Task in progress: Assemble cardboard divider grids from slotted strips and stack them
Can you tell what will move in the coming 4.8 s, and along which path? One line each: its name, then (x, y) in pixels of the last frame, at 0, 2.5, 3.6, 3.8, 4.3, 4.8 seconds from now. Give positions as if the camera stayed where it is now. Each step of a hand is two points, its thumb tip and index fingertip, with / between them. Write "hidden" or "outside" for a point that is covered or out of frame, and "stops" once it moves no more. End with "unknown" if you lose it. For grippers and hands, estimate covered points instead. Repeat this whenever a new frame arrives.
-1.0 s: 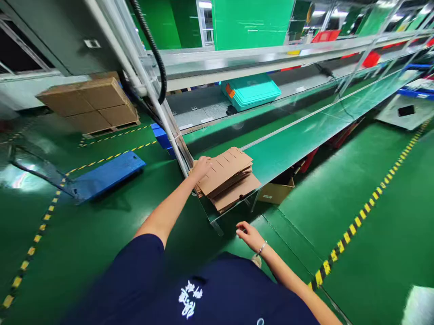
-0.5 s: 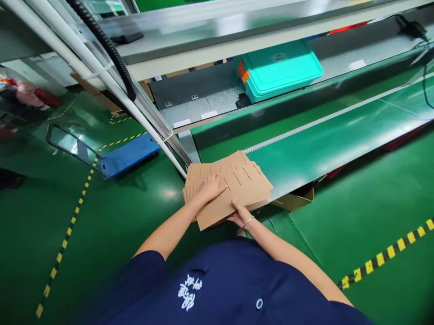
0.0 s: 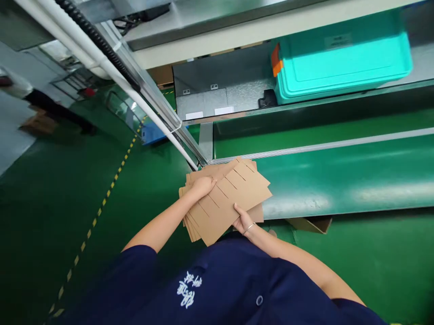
stack of many-slot cardboard strips: (229, 199) (346, 170) stops
stack of three-slot cardboard strips: (192, 217) (218, 189) (220, 178) (227, 182) (234, 187) (230, 194)
left hand: (215, 179)/(211, 183) (197, 195)/(184, 194) (192, 182)/(191, 182) (202, 190)/(198, 187) (210, 231)/(206, 229) (214, 225)/(222, 215)
right hand: (233, 205)/(229, 203) (294, 181)/(289, 183) (250, 168)/(251, 164) (254, 175)/(254, 168) (228, 164)/(228, 156) (225, 172)/(229, 173)

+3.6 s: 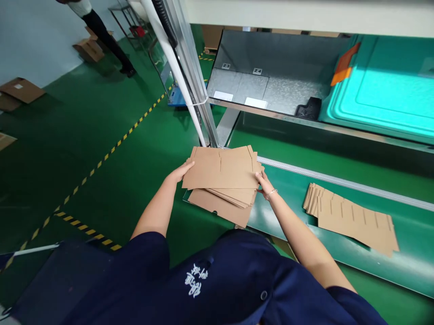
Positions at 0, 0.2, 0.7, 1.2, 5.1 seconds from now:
stack of three-slot cardboard strips: (222, 170) (227, 177) (232, 186) (225, 189) outside
left hand: (195, 162)/(194, 161) (201, 173)/(200, 169) (193, 213)/(191, 209) (198, 210)/(209, 204) outside
right hand: (255, 174)/(258, 169) (256, 182)/(260, 174) (236, 160)/(240, 152) (230, 165)/(233, 168) outside

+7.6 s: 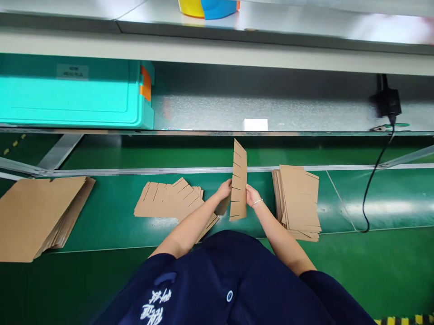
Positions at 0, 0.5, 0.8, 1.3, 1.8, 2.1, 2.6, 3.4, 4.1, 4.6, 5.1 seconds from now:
three-slot cardboard strip: (224, 202) (237, 195) (231, 195) (262, 179) (271, 192) (271, 191) (269, 189) (266, 186) (261, 188) (257, 189) (257, 189)
many-slot cardboard strip: (211, 184) (214, 190) (201, 190) (223, 178) (232, 179) (236, 178) (235, 174) (232, 171) (229, 168) (227, 171) (227, 171)
many-slot cardboard strip: hidden hidden hidden hidden hidden hidden hidden hidden (197, 202) (191, 202) (180, 208)
right hand: (245, 185)/(243, 185) (240, 187)/(249, 183) (237, 184)/(242, 181) (266, 171)/(267, 171) (273, 179)/(274, 175) (271, 179)/(272, 177) (268, 175)/(269, 175) (266, 174)/(267, 171) unknown

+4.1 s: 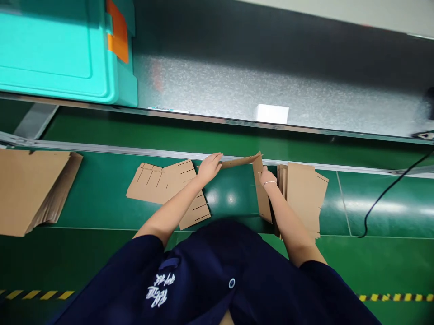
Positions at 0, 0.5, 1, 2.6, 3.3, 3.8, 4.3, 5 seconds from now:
three-slot cardboard strip: (264, 187) (260, 188) (260, 188) hidden (263, 185) (262, 193) (262, 191) (253, 175)
many-slot cardboard strip: (231, 162) (228, 165) (228, 165) hidden (223, 150) (236, 148) (237, 153) (227, 155)
many-slot cardboard strip: (193, 197) (186, 194) (169, 209) (220, 191) (221, 192) (227, 189) (232, 188) (222, 180)
left hand: (219, 166)/(222, 157) (185, 213)/(180, 207) (194, 206)/(198, 198) (231, 185)/(233, 184) (232, 186)/(232, 186) (237, 186)/(236, 186) (239, 186)/(239, 184) (167, 213)/(171, 202)

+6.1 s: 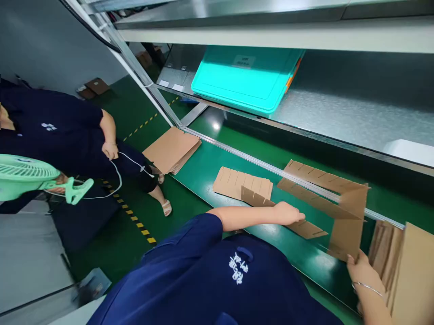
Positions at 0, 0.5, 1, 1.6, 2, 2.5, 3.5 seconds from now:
three-slot cardboard strip: (349, 223) (371, 228) (379, 231) (383, 238) (378, 238) (360, 234) (352, 232)
many-slot cardboard strip: (322, 179) (332, 173) (336, 174) (346, 171) (350, 171) (345, 179) (319, 178)
many-slot cardboard strip: (315, 200) (343, 197) (360, 199) (376, 197) (378, 196) (355, 195) (315, 217)
many-slot cardboard strip: (281, 213) (285, 219) (300, 226) (300, 229) (299, 229) (300, 229) (302, 234)
left hand: (296, 218)/(299, 222) (313, 233)/(312, 233) (331, 242)/(328, 240) (329, 243)/(327, 241) (327, 244)/(324, 242) (328, 246)/(325, 245) (307, 213)/(302, 212)
right hand: (352, 253)/(362, 245) (386, 241)/(380, 234) (394, 233)/(387, 231) (407, 246)/(399, 238) (402, 250)/(397, 243) (362, 264)/(365, 256) (347, 274)/(355, 261)

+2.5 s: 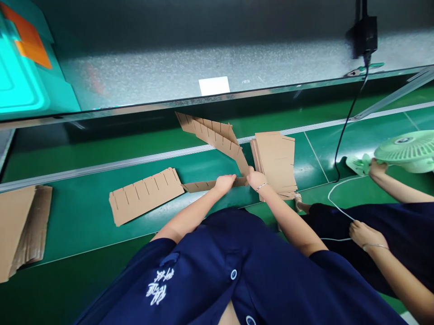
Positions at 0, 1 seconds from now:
many-slot cardboard strip: (212, 126) (199, 137)
many-slot cardboard strip: (212, 137) (214, 169)
left hand: (233, 180)/(233, 180) (209, 170)/(209, 171)
right hand: (250, 175)/(250, 169) (249, 187)/(250, 175)

